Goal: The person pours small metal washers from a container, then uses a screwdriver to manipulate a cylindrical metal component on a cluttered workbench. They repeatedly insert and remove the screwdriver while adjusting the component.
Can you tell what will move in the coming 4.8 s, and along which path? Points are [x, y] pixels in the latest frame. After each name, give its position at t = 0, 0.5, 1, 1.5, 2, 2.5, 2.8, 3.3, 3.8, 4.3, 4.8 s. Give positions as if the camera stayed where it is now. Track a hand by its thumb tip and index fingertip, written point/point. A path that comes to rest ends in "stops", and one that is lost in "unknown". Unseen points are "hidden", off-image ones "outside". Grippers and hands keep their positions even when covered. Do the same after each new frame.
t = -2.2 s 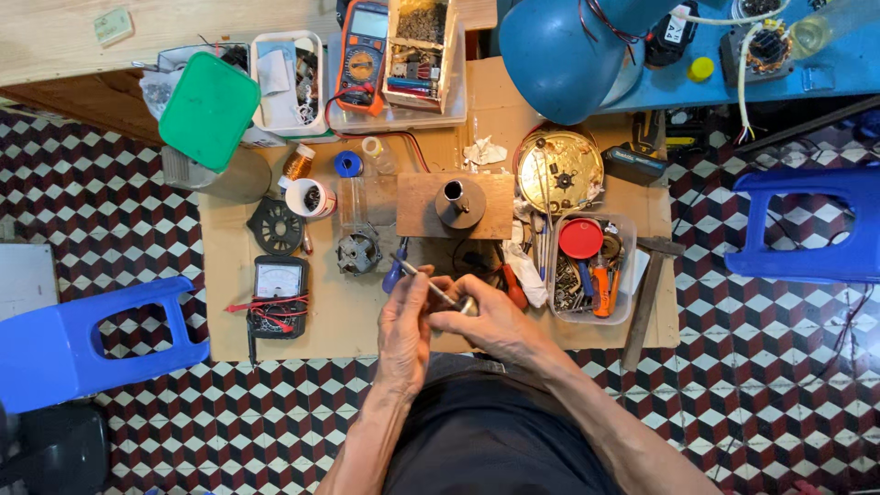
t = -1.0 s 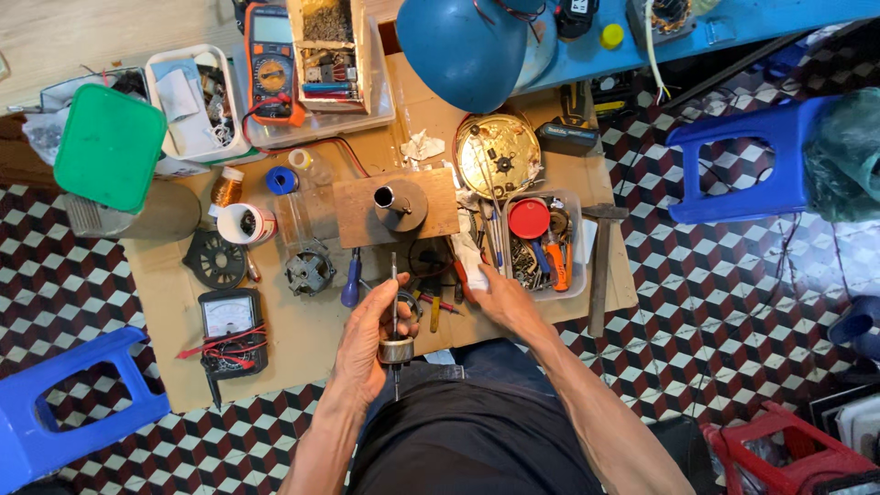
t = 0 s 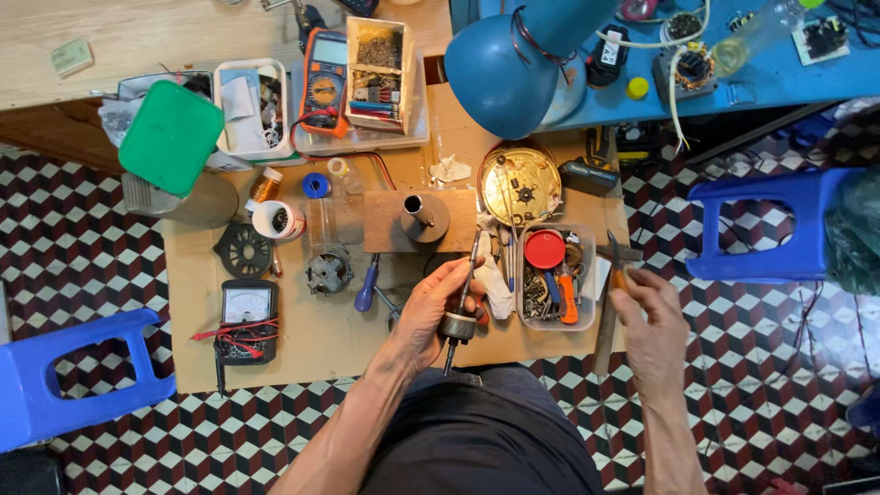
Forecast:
metal motor rotor with shaft: [459, 319] [469, 268] [473, 261] [478, 257] [490, 258] [488, 275] [484, 295] [482, 296] [483, 306] [481, 309] [475, 298]
orange-handled pliers: [617, 269] [527, 265] [520, 266] [522, 273] [517, 284] [538, 260] [570, 273] [565, 276] [569, 281] [565, 289] [565, 289]
left hand: [462, 264]/[481, 263] [474, 245]/[482, 236] [480, 248]/[486, 235] [489, 241]/[492, 228] [498, 242]/[500, 233] [497, 253]/[500, 233] [488, 250]/[500, 239] [481, 238]/[500, 239] [490, 248]/[501, 249] [481, 261]/[489, 257] [476, 254]/[492, 247]
right hand: [620, 293]/[617, 287] [531, 274]/[512, 270] [520, 275]/[521, 297] [515, 280]/[523, 301] [505, 296]/[503, 303] [538, 273]/[536, 268] [564, 286]/[574, 300] [562, 302]/[568, 300] [552, 278]/[570, 276] [509, 160]/[517, 148] [522, 166]/[514, 161]

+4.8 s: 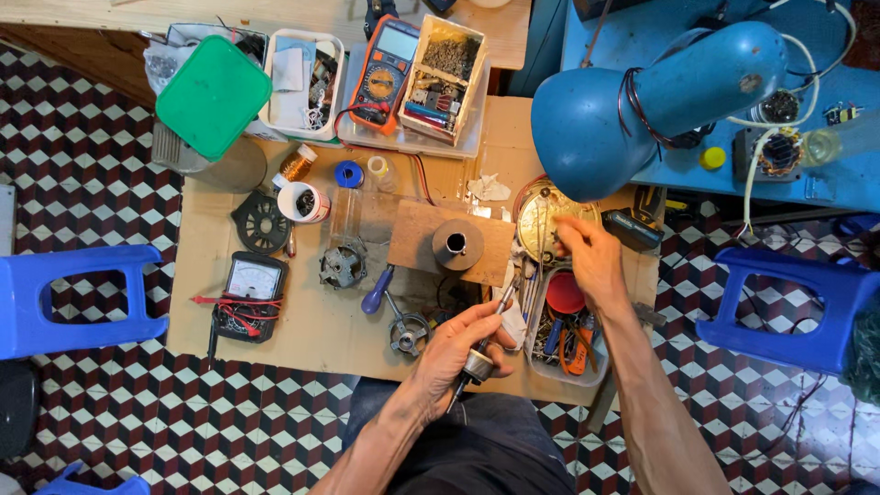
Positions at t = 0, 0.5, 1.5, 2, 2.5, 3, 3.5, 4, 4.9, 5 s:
small metal washer: [555, 220] [528, 296] [518, 342] [533, 345] [518, 358] [525, 353] hidden hidden [535, 335] [537, 336]
left hand: [493, 315]/[509, 306] [490, 340]/[504, 323] [507, 359]/[506, 344] [514, 365]/[509, 339] [521, 374]/[514, 330] [493, 384]/[490, 341] [504, 384]/[505, 331] [505, 378]/[501, 339] stops
right hand: [560, 223]/[552, 215] [544, 302]/[533, 289] [528, 342]/[518, 340] [545, 323]/[528, 341] [531, 353]/[525, 358] [535, 360]/[529, 350] [516, 366]/[515, 349] [521, 362]/[523, 345] [545, 347]/[543, 332] [545, 347]/[543, 331]

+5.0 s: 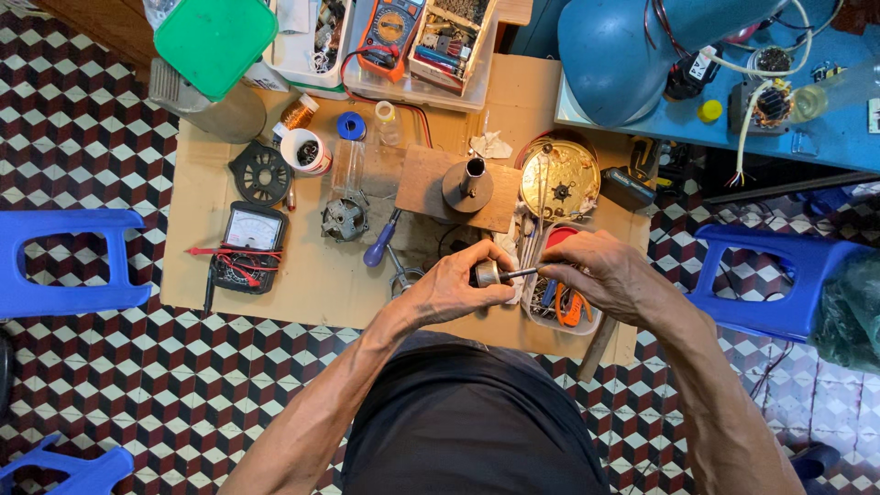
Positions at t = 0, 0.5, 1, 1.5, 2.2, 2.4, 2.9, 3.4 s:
metal motor rotor with shaft: [492, 274] [470, 270] [466, 279] [473, 286] [480, 271] stops
small metal washer: [540, 267] [584, 256] [583, 191] hidden hidden hidden hidden hidden
left hand: [512, 295]/[507, 275] [477, 286]/[474, 271] [466, 276]/[468, 277] [477, 279]/[477, 283] [486, 261]/[487, 268] stops
right hand: [548, 275]/[546, 262] [590, 262]/[588, 250] [579, 185]/[582, 181] [571, 173]/[575, 169] [574, 173]/[579, 169] [591, 173]/[586, 167] [591, 180]/[588, 172] [581, 179]/[578, 175]

